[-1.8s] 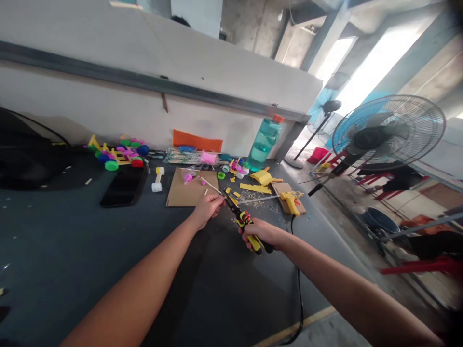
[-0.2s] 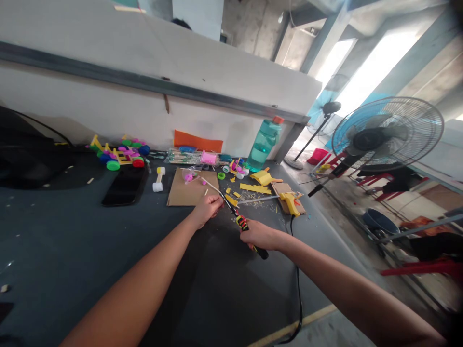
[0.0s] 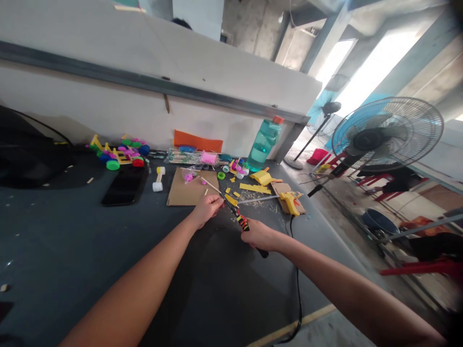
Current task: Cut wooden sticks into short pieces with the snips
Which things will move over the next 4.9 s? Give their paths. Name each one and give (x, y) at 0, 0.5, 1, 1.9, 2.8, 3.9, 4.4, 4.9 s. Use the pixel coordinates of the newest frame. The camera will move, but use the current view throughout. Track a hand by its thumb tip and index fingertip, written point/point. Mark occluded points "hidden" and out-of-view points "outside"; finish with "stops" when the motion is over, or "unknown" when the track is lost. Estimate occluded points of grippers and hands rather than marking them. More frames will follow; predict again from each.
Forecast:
yellow and black snips: (242, 224) (244, 222) (243, 222) (244, 221) (244, 202) (246, 211) stops
left hand: (226, 198)/(222, 207) (227, 198)/(223, 208) (227, 198)/(223, 207) (228, 199)/(224, 208) (222, 195)/(221, 202) (228, 199)/(226, 203) (236, 212)/(236, 213) (237, 214)/(237, 214)
right hand: (247, 239)/(247, 239) (247, 240)/(245, 239) (246, 239)/(245, 239) (247, 239)/(244, 239) (242, 212)/(250, 202) (244, 222)/(252, 204) (241, 210)/(238, 207) (238, 211)/(236, 212)

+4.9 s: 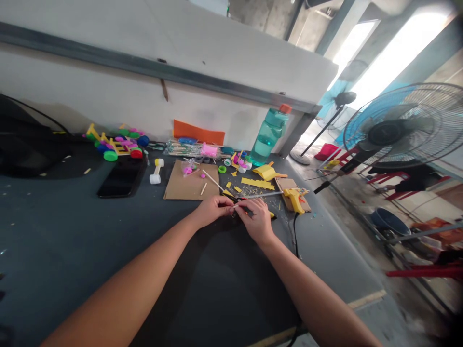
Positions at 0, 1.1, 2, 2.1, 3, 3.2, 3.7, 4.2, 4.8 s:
left hand: (236, 210)/(237, 210) (223, 190)/(221, 190) stops
right hand: (238, 207)/(235, 207) (246, 226)/(256, 204) (247, 222)/(248, 204) (247, 222)/(248, 203) stops

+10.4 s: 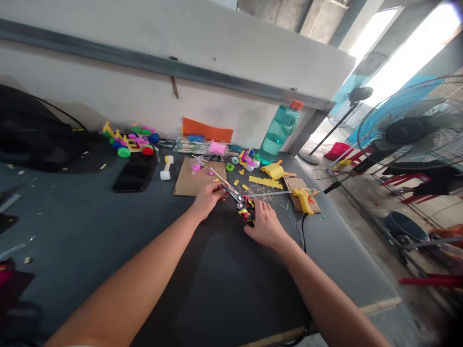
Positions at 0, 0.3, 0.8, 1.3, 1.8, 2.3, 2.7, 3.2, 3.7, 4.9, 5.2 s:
yellow and black snips: (245, 207) (244, 206) (244, 206) (244, 207) (246, 205) (256, 201) (258, 197) (262, 203) stops
long wooden stick: (220, 176) (221, 176) (221, 177) (221, 178) (222, 177) (232, 184) stops
short wooden stick piece: hidden hidden hidden hidden hidden hidden (206, 175) (220, 195) (235, 210) (234, 206) (233, 205)
left hand: (229, 190)/(229, 191) (229, 191)/(229, 192) (230, 191)/(229, 191) (229, 192)/(229, 192) (230, 190)/(230, 191) (228, 187)/(232, 184) (209, 175)/(210, 172) (229, 192)/(227, 195) (240, 206)/(236, 216) (237, 205)/(238, 202) (235, 205)/(233, 199)
right hand: (248, 225)/(251, 203) (248, 225)/(251, 206) (249, 224)/(252, 204) (249, 226)/(252, 207) (250, 220)/(254, 205) (255, 212)/(265, 197) (256, 203)/(264, 191) (252, 205)/(252, 191) (235, 222)/(236, 200) (245, 215)/(243, 201) (246, 216)/(243, 202)

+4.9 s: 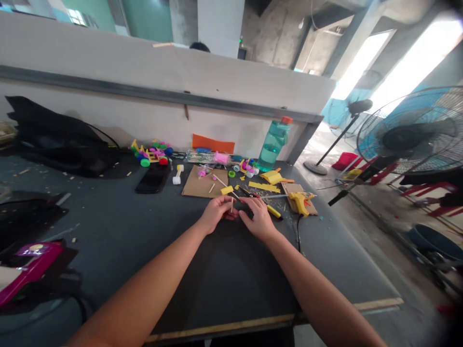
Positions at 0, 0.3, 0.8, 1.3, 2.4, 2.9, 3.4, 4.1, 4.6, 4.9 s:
short wooden stick piece: (232, 204) (231, 203) (231, 204) (230, 202) (209, 181) (210, 179) (215, 182) (224, 186) stops
left hand: (234, 203)/(235, 201) (233, 202)/(232, 198) (234, 203)/(232, 200) (234, 205)/(234, 201) (211, 182)/(212, 184) (211, 182)/(213, 181) (215, 186)/(216, 189) (221, 188)/(221, 195) (224, 191)/(221, 197) (224, 192)/(221, 197)
right hand: (242, 212)/(239, 200) (242, 213)/(240, 201) (243, 214)/(240, 201) (243, 213)/(240, 201) (266, 204)/(262, 194) (275, 196)/(271, 186) (223, 187)/(219, 185) (225, 185)/(223, 188) stops

